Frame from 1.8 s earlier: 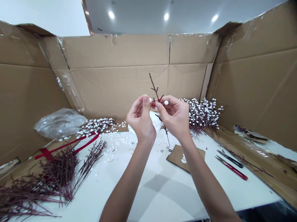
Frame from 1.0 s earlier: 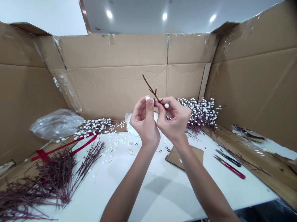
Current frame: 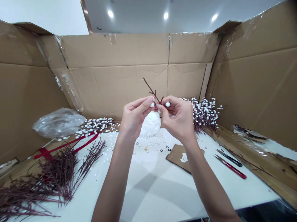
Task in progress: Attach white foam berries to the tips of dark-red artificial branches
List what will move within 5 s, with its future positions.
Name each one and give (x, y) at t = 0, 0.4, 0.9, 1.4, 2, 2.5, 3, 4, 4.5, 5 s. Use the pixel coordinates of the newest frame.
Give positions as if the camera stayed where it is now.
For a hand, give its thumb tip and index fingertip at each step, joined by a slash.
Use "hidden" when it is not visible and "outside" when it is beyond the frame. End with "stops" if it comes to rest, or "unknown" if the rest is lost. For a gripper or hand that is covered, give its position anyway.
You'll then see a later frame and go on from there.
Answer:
dark-red artificial branch with white berries: (162, 109) (162, 110) (162, 110) (162, 109) (161, 109) (161, 110) (160, 109) (167, 105) (171, 107) (173, 107)
left hand: (153, 99)/(155, 99) (154, 101)/(154, 101) (154, 100)/(155, 101) (154, 99)/(154, 101) (153, 100)/(154, 102) (153, 100)/(152, 104) (155, 100)/(154, 103) (164, 132)/(162, 135) (166, 129)/(159, 134) (169, 126)/(163, 132)
right hand: (159, 107)/(160, 111) (159, 107)/(160, 112) (160, 107)/(161, 111) (160, 107)/(158, 110) (159, 106)/(158, 110) (158, 106)/(158, 110) (159, 106)/(159, 110) (174, 89)/(175, 91) (180, 87)/(176, 90) (179, 89)/(178, 91)

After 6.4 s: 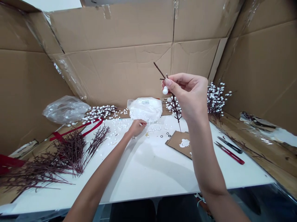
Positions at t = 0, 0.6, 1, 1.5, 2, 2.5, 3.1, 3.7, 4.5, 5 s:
dark-red artificial branch with white berries: (173, 96) (175, 95) (171, 95) (165, 92) (163, 92) (161, 93) (162, 94) (161, 93) (167, 100) (171, 95)
white foam berry: hidden hidden hidden (149, 80) (150, 80) (150, 81) (152, 82) (152, 82) (164, 71) (183, 63)
left hand: (146, 125)/(148, 125) (156, 128)/(158, 129) (161, 103)/(162, 101) (147, 79)/(148, 79) (148, 80)/(149, 80) (149, 80)/(149, 81) (150, 80)/(151, 80) (150, 82)/(152, 82) (163, 131)/(171, 128) (169, 119)/(167, 118)
right hand: (163, 79)/(164, 85) (165, 78)/(166, 83) (160, 80)/(162, 83) (158, 82)/(158, 80) (158, 85)/(156, 81) (156, 84)/(153, 81) (157, 85)/(154, 82) (156, 86)/(152, 82) (169, 75)/(166, 74) (198, 63)/(188, 64)

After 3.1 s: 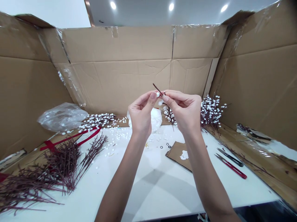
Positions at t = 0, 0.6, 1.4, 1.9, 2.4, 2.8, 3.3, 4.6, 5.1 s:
dark-red artificial branch with white berries: (168, 105) (166, 105) (171, 112) (173, 106) (177, 104) (177, 105) (179, 107) (165, 115) (165, 115)
white foam berry: (158, 94) (158, 95) (169, 86) (184, 78) (188, 81) (187, 82) (189, 83) (167, 93) (162, 96)
left hand: (156, 93)/(157, 93) (156, 94)/(157, 94) (167, 142)/(174, 138) (172, 130)/(170, 128) (174, 129)/(171, 128) (175, 132)/(172, 129) (156, 122)/(157, 120) (155, 97)/(154, 95) (153, 96)/(154, 96)
right hand: (163, 97)/(160, 95) (161, 98)/(158, 94) (174, 89)/(171, 88) (199, 80)/(190, 80) (184, 85)/(184, 85) (182, 86)/(183, 86) (182, 87)/(183, 88) (160, 98)/(161, 99) (160, 104)/(157, 102)

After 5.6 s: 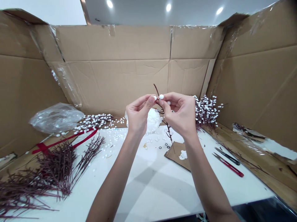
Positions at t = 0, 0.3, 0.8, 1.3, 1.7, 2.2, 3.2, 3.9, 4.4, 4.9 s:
dark-red artificial branch with white berries: (165, 115) (165, 115) (166, 115) (161, 117) (158, 117) (163, 117) (159, 118) (156, 120) (154, 121) (149, 124)
white foam berry: (155, 97) (155, 98) (156, 98) (153, 96) (153, 96) (156, 98) (154, 97) (154, 97) (141, 91) (90, 88)
left hand: (155, 98)/(155, 98) (155, 98)/(155, 97) (157, 98)/(156, 97) (153, 96)/(153, 96) (154, 95)/(153, 97) (158, 98)/(157, 97) (153, 97)/(153, 96) (156, 99)/(154, 97) (143, 92)/(142, 93) (90, 87)/(95, 90)
right hand: (161, 103)/(157, 102) (161, 103)/(156, 102) (161, 103)/(155, 102) (157, 100)/(156, 99) (155, 102)/(155, 101) (160, 104)/(156, 102) (154, 104)/(156, 102) (157, 103)/(154, 102) (154, 103)/(154, 104) (153, 101)/(157, 101)

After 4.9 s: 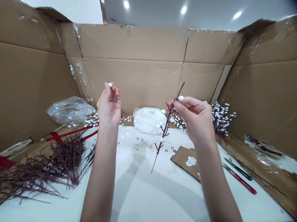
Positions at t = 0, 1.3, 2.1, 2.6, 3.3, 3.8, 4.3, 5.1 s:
dark-red artificial branch with white berries: (167, 125) (256, 107) (261, 196) (268, 217) (270, 219) outside outside outside
white foam berry: (181, 98) outside hidden hidden hidden hidden hidden (291, 211)
small cardboard glue applicator: hidden (205, 173) (205, 173) (205, 173) (207, 165) (206, 167) (214, 155) (244, 176)
left hand: (111, 83)/(114, 87) (141, 121)/(141, 120) outside (213, 170)/(212, 169) (213, 163)/(212, 166) (214, 164)/(213, 167) (216, 154)/(210, 152) (241, 174)/(232, 167)
right hand: (174, 103)/(176, 104) (284, 85)/(282, 88) (230, 170)/(230, 167) (241, 183)/(238, 182) (246, 185)/(242, 184) (243, 186)/(240, 186) (272, 193)/(268, 191) outside/(292, 220)

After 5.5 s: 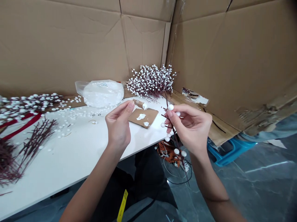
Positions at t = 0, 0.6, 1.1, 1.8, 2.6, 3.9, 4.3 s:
dark-red artificial branch with white berries: (175, 136) (171, 134) (168, 133) (175, 137) (171, 133) (172, 134) (175, 135)
white foam berry: (171, 107) (163, 112) (159, 113) (171, 108) (165, 112) (164, 114) (171, 112)
small cardboard glue applicator: (140, 104) (148, 107) (150, 108) (146, 106) (150, 106) (155, 107) (150, 104)
left hand: (135, 103)/(132, 101) (145, 105)/(143, 103) (148, 106)/(144, 103) (143, 105)/(140, 103) (147, 103)/(144, 103) (151, 104)/(149, 103) (146, 102)/(144, 101)
right hand: (169, 114)/(168, 114) (165, 118)/(162, 116) (165, 118)/(159, 116) (168, 115)/(168, 114) (166, 119)/(162, 115) (167, 119)/(163, 117) (170, 119)/(168, 117)

